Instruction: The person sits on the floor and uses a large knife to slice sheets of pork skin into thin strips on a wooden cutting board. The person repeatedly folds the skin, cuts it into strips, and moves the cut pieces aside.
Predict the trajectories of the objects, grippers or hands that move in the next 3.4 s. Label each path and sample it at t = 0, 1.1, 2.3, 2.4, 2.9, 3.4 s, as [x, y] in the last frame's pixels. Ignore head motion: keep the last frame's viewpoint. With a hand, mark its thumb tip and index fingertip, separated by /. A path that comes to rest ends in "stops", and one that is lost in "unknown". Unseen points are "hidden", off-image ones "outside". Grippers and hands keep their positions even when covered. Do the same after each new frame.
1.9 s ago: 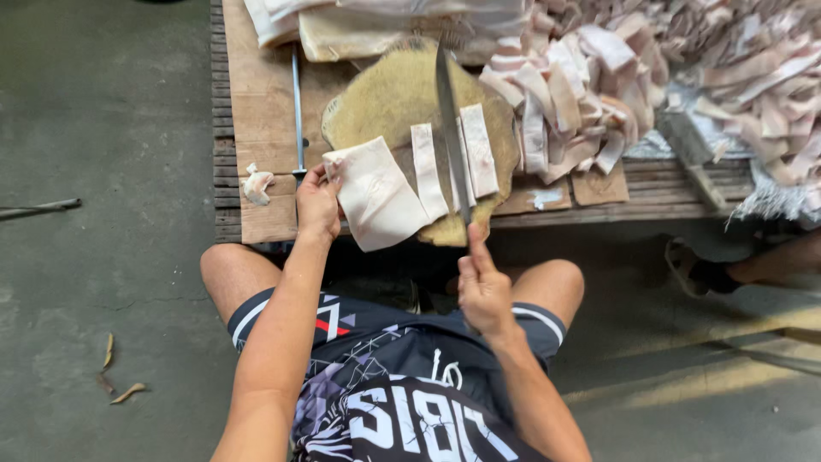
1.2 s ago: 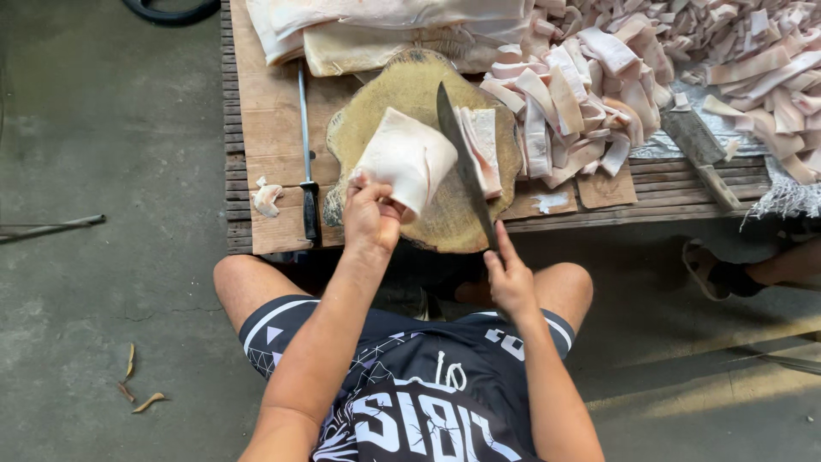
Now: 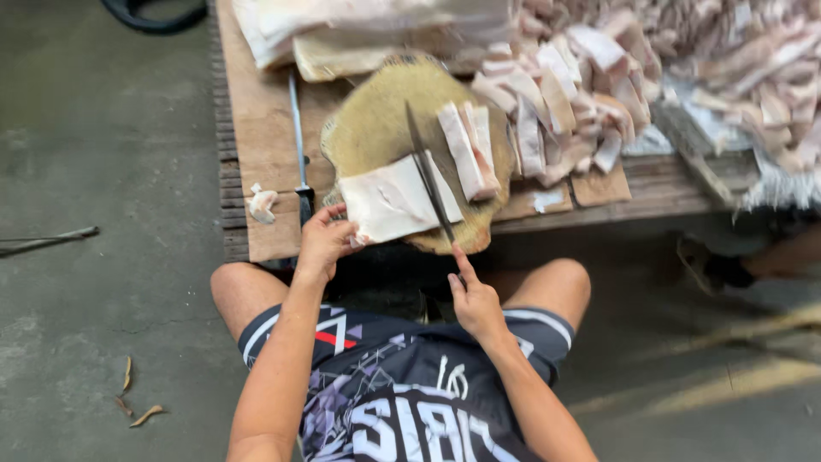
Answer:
large machete-style knife: [430, 177] [469, 120] [410, 191] [459, 168] [623, 211] [473, 189]
short rectangular piece of pork skin: [394, 200] [405, 185] [381, 210] [401, 189] hidden hidden
bunch of pork skin strips: [470, 150] [470, 150] [470, 150] [448, 153] [541, 73] [549, 112]
left hand: [356, 222]/[348, 205] [388, 206]/[380, 191] [376, 212]/[369, 204] [405, 191]/[386, 184] [561, 76]/[559, 69] [445, 252]/[450, 228]
right hand: [447, 264]/[453, 229] [494, 267]/[507, 227] [444, 277]/[455, 242] [475, 280]/[495, 245] [566, 304]/[578, 270] [497, 278]/[532, 232]

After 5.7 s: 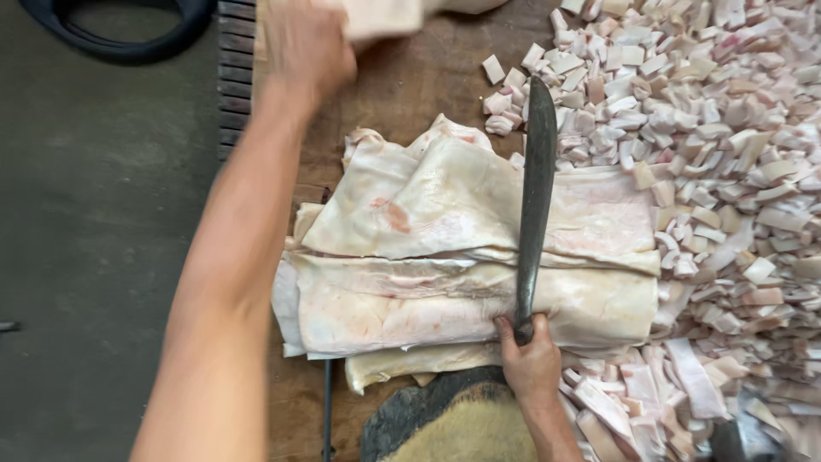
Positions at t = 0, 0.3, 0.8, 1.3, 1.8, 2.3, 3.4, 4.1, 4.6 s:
large machete-style knife: [535, 205] [535, 202] [612, 303] outside outside outside outside outside outside
long sheet of pork skin: [391, 15] [430, 175] outside outside outside outside outside outside outside
left hand: [353, 71]/[349, 61] [354, 295]/[381, 285] outside outside outside outside outside outside outside
right hand: [499, 321]/[522, 327] [503, 324]/[524, 326] [576, 436]/[580, 438] outside outside outside outside outside outside

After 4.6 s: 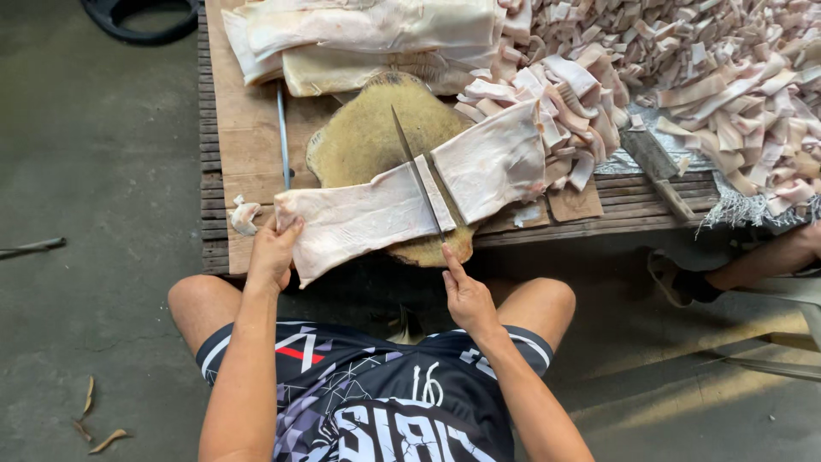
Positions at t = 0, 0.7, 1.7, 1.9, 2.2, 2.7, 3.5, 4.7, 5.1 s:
large machete-style knife: [422, 182] [438, 196] [411, 187] [433, 144] [410, 198] [469, 177] [428, 196] [430, 198] [428, 191]
long sheet of pork skin: [372, 216] [371, 224] [360, 221] [361, 228] [353, 219] [363, 209] [356, 181] stops
pork skin piece with red stamp: [490, 160] [490, 160] [490, 160] [490, 160] [490, 160] [509, 167] [488, 155] stops
left hand: [303, 221]/[303, 211] [302, 228]/[304, 218] [302, 217]/[304, 209] [299, 219]/[301, 210] [295, 220]/[297, 212] [323, 189]/[332, 174] [352, 191]/[360, 185] [338, 189]/[340, 182] [332, 187]/[335, 182]
right hand: [443, 274]/[445, 242] [465, 277]/[468, 247] [435, 280]/[439, 246] [467, 288]/[477, 249] [442, 283]/[444, 251] [467, 270]/[479, 238] [429, 268]/[442, 242] [435, 269]/[444, 243] [436, 265]/[445, 239]

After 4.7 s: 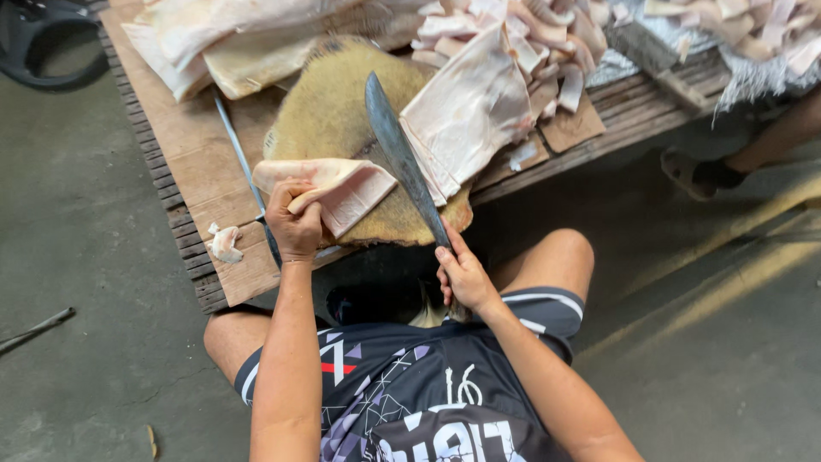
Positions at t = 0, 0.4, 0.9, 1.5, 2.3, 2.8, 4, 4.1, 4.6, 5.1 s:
large machete-style knife: [413, 177] [409, 170] [408, 172] [489, 49] [438, 170] [385, 169] [390, 174] [392, 177] [462, 153] [516, 186]
long sheet of pork skin: [333, 189] [328, 189] [329, 190] [330, 191] [332, 197] [346, 210] [326, 205] [314, 205] [351, 183] [369, 185]
pork skin piece with red stamp: [467, 110] [467, 110] [467, 110] [484, 82] [498, 93] stops
left hand: [311, 199]/[311, 192] [304, 199]/[305, 193] [304, 200]/[306, 193] [307, 202]/[309, 194] [305, 219]/[310, 212] [323, 235]/[329, 230] [279, 227]/[286, 218] [260, 218]/[268, 209] [318, 157]/[313, 154] [447, 198]/[440, 173]
right hand: [438, 252]/[441, 219] [438, 248]/[441, 216] [435, 249]/[439, 218] [519, 130]/[526, 93] [456, 252]/[462, 219] [426, 274]/[426, 236] [432, 276]/[427, 240] [435, 279]/[430, 242] [482, 244]/[486, 207] [496, 284]/[524, 244]

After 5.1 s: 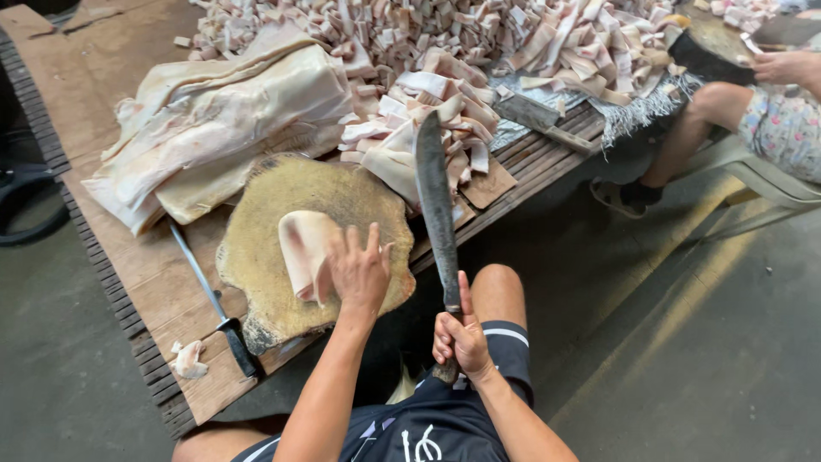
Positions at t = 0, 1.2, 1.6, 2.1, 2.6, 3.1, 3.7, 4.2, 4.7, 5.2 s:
large machete-style knife: [440, 225] [395, 233] [396, 232] [394, 229] [394, 229] [400, 232] stops
long sheet of pork skin: [312, 254] [334, 231] stops
left hand: [385, 249]/[372, 229] [315, 256]/[283, 235] [312, 253]/[281, 234] [312, 252]/[282, 233] [311, 251]/[282, 232] [316, 252]/[287, 232] [321, 251]/[292, 230] stops
right hand: [444, 317]/[462, 273] [423, 310]/[420, 284] [423, 308]/[419, 292] [421, 306]/[415, 287] [421, 306]/[415, 287] [425, 307]/[419, 287] [429, 307]/[424, 282] stops

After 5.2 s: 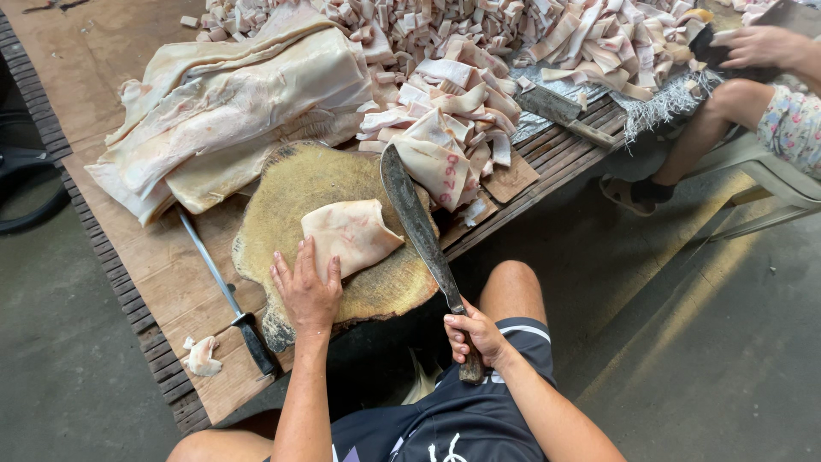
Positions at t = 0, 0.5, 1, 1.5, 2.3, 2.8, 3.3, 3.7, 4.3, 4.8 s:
large machete-style knife: [419, 235] [419, 235] [419, 234] [419, 233] [449, 231] [415, 243] [333, 240] [412, 169] [330, 211] [339, 159]
long sheet of pork skin: [350, 236] [350, 236] [350, 236] [350, 236] [339, 241] [336, 295] [330, 283] [323, 280] [321, 276] [316, 281]
left hand: [338, 258]/[309, 237] [337, 258]/[307, 237] [338, 258]/[309, 237] [336, 258]/[307, 238] [340, 226]/[346, 215] [292, 315]/[281, 296] [274, 301]/[266, 284] [264, 298]/[256, 283] [272, 290]/[263, 277] [268, 296]/[265, 283]
right hand: [448, 316]/[441, 288] [447, 317]/[440, 290] [447, 316]/[440, 289] [448, 315]/[440, 289] [458, 314]/[453, 279] [437, 322]/[433, 294] [399, 319]/[386, 288] [433, 328]/[436, 303] [401, 311]/[392, 281] [421, 347]/[415, 306]

